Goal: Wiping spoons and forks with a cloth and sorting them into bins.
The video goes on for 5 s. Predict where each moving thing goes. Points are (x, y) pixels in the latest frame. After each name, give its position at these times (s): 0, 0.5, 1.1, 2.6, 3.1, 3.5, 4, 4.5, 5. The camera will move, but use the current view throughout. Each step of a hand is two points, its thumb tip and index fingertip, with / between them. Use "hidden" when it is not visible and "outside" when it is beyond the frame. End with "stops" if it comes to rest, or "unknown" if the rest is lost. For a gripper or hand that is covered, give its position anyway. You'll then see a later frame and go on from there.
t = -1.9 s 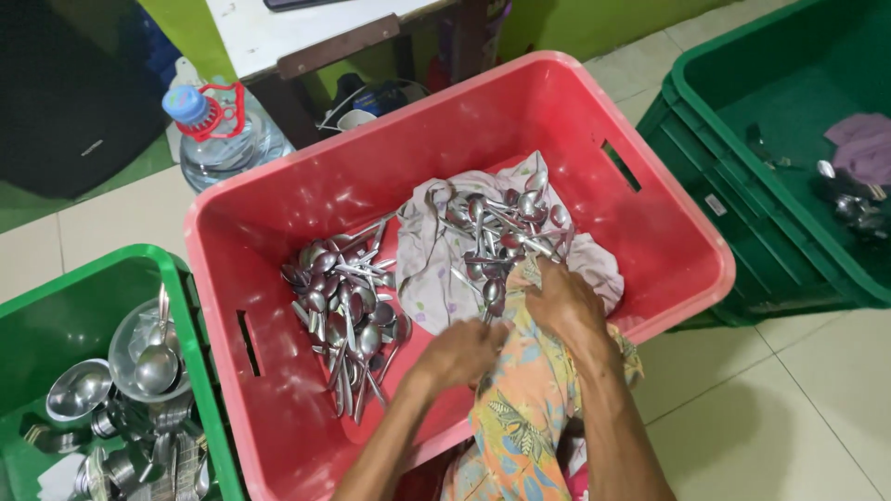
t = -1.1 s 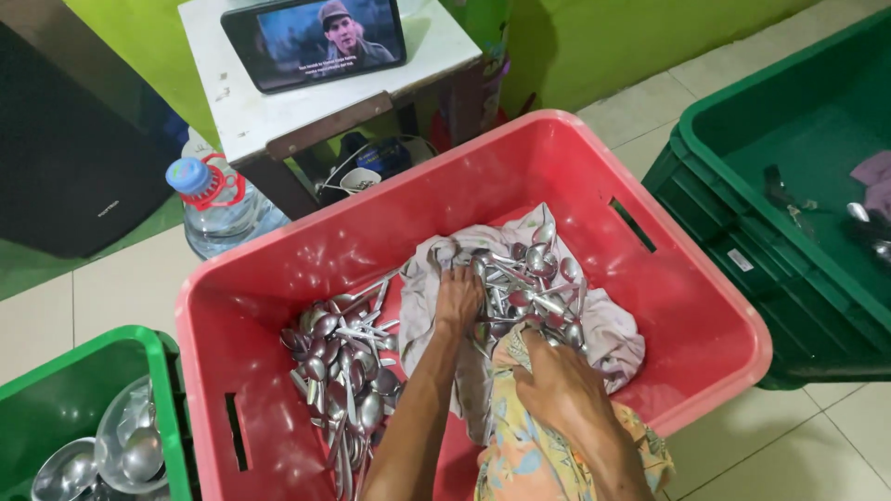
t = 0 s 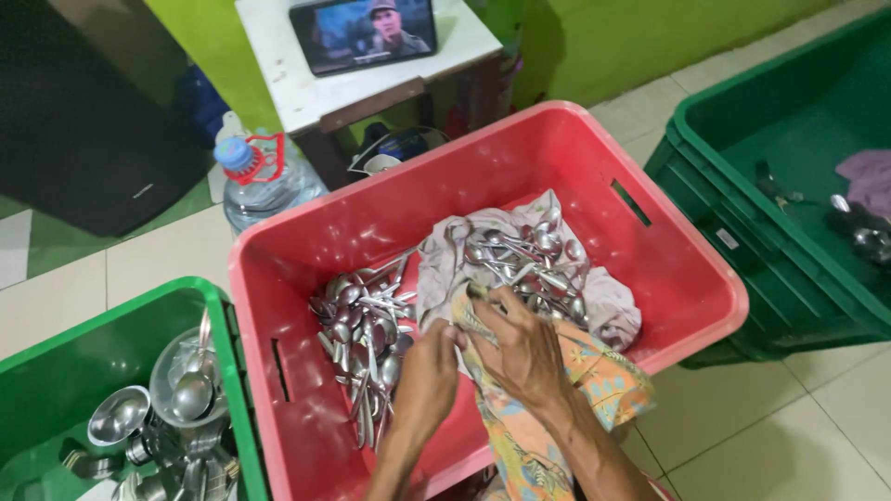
yellow and orange patterned cloth: (546, 397) (536, 399) (538, 403) (542, 416) (522, 422) (513, 426) (526, 409) (531, 402) (522, 412)
metal spoon: (459, 327) (467, 322) (464, 312) (490, 294) (489, 375) (443, 345) (426, 308) (442, 304) (464, 306)
left hand: (451, 330)/(463, 348) (464, 336)/(471, 351) (434, 324)/(459, 326) (506, 349)/(494, 310) (456, 318)/(456, 309) (414, 302)/(415, 303) (397, 308)/(401, 300) (417, 306)/(428, 290) (466, 319)/(467, 285)
right hand: (476, 328)/(474, 305) (480, 305)/(491, 292) (514, 288)/(526, 290) (502, 298)/(500, 296) (458, 349)/(465, 347) (455, 371)/(466, 368) (480, 306)/(497, 304) (465, 310)/(480, 307) (480, 301)/(483, 330)

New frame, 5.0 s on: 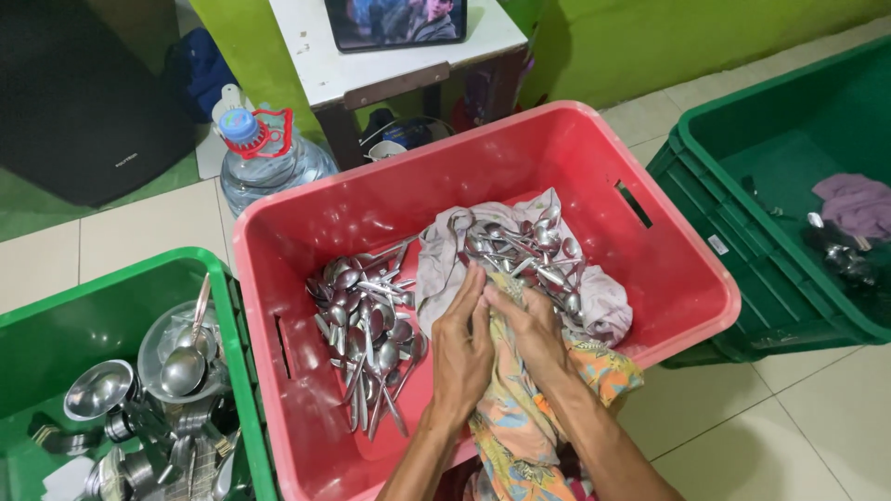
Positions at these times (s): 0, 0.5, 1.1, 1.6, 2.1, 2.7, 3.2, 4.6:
yellow and orange patterned cloth: (529, 397) (524, 396) (531, 384) (541, 395) (526, 386) (524, 410) (521, 419) (553, 391)
metal spoon: (478, 289) (501, 292) (477, 297) hidden hidden hidden (462, 337) hidden
left hand: (483, 301)/(485, 268) (472, 298)/(484, 283) (462, 299)/(472, 297) (467, 313)/(479, 305) (450, 314)/(461, 287) (464, 291)/(457, 289) (414, 293)/(424, 302) (459, 291)/(458, 280)
right hand: (494, 285)/(494, 315) (514, 279)/(514, 277) (518, 272)/(522, 268) (476, 305)/(484, 291) (495, 278)/(499, 294) (465, 327)/(476, 345) (469, 351)/(477, 364) (455, 386)/(455, 381)

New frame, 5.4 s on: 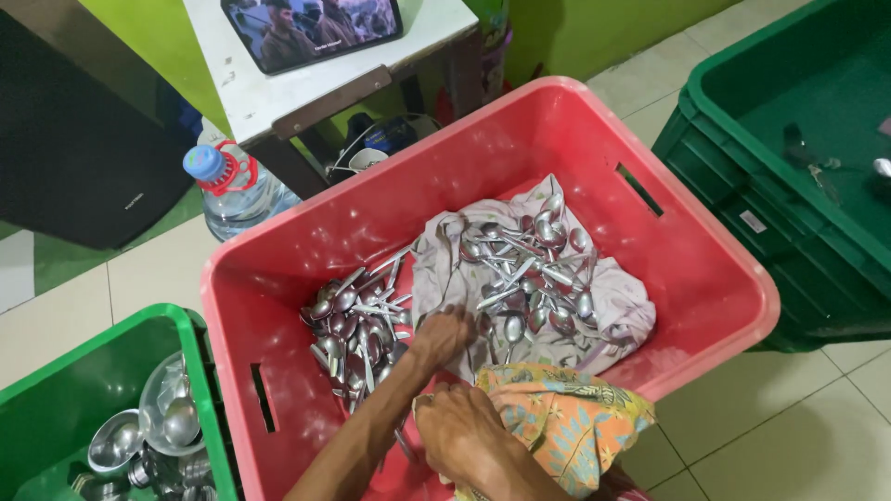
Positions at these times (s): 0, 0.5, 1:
yellow and orange patterned cloth: (560, 424) (559, 421) (523, 430)
left hand: (468, 326)/(462, 315) (451, 317)/(445, 313) (421, 338)/(438, 344)
right hand: (439, 433)/(439, 426) (432, 434)/(429, 426) (503, 315)/(509, 295)

